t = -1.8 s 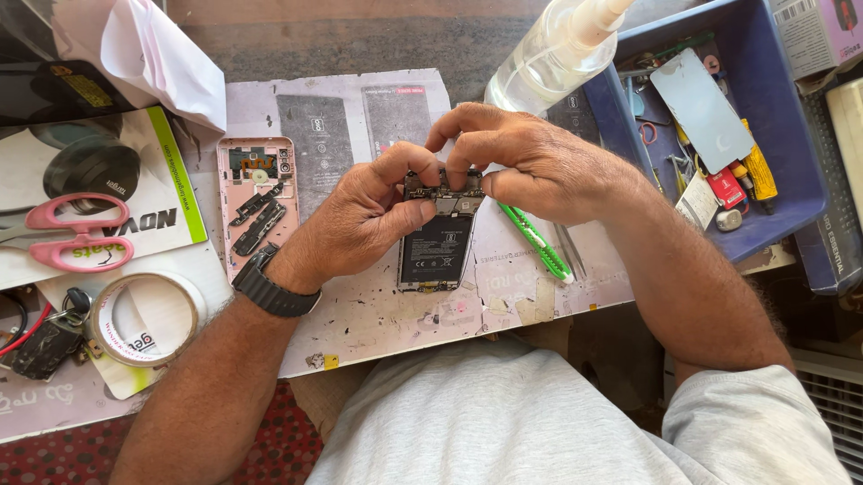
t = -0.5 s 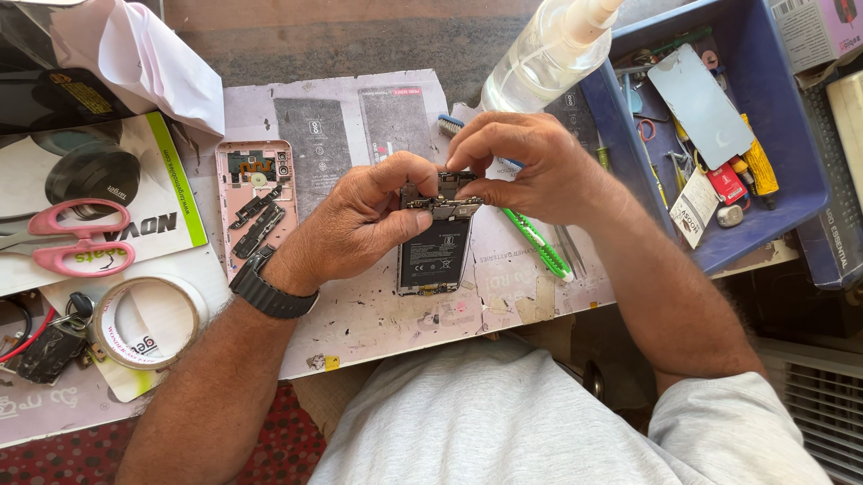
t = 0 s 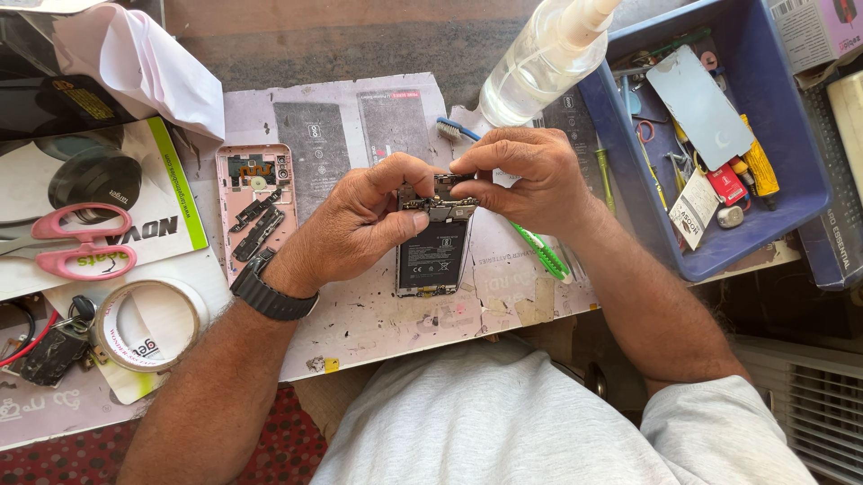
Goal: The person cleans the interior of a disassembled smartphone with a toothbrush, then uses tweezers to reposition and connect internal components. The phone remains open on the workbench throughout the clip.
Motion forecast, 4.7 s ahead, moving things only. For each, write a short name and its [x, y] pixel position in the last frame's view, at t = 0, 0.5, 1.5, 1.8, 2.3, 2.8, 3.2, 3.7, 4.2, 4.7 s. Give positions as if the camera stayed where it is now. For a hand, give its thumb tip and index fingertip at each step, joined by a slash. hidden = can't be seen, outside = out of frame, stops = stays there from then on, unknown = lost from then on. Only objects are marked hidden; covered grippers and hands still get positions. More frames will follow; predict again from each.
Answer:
metal tweezers: [568, 253] [568, 253] [556, 212] [575, 241] [543, 205] [534, 215] [528, 210] [528, 205] [547, 196] [538, 199]
right hand: [454, 197]/[459, 167] [463, 203]/[440, 186] [557, 236]/[564, 199] [595, 259]/[585, 232] [534, 207]/[554, 198] [519, 218]/[541, 210] [513, 215]/[537, 210] [514, 213]/[540, 206] [530, 205]/[553, 188] [523, 211]/[545, 194]

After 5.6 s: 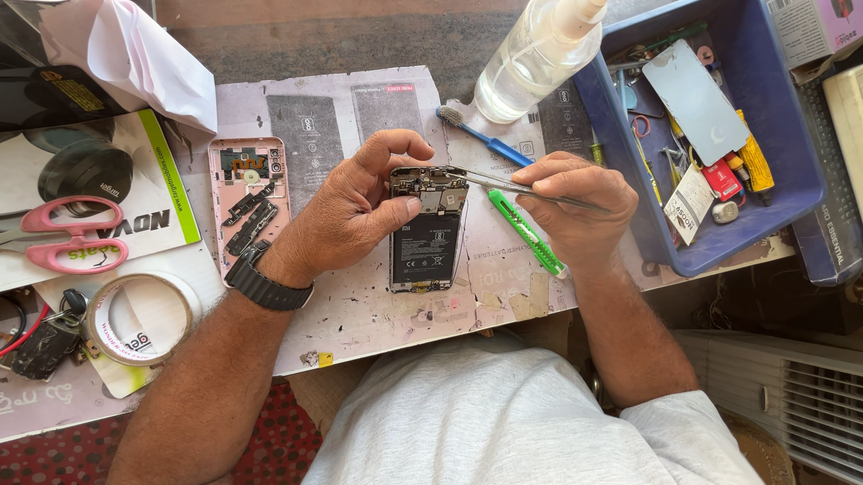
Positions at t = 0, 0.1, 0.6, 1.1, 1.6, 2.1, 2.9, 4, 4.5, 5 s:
phone circuit board: [430, 193] [431, 193] [431, 195] [427, 192] [431, 193] [438, 193] [441, 199] [439, 208] [439, 206] [440, 186]
metal tweezers: [526, 190] [526, 190] [529, 191] [530, 192] [643, 164] [512, 162] [507, 178] [503, 182] [498, 179] [503, 155]
left hand: [415, 207]/[429, 153] [415, 206]/[428, 152] [414, 205]/[430, 156] [411, 203]/[428, 154] [408, 215]/[429, 153] [406, 227]/[431, 147] [403, 210]/[433, 167] [421, 198]/[430, 197] [420, 197]/[426, 197] [418, 218]/[427, 177]
right hand: [518, 200]/[538, 185] [518, 199]/[541, 185] [517, 201]/[544, 186] [518, 200]/[543, 186] [674, 169]/[671, 140] [471, 203]/[472, 148] [467, 215]/[459, 185] [458, 218]/[457, 197] [453, 209]/[453, 198] [457, 186]/[459, 175]

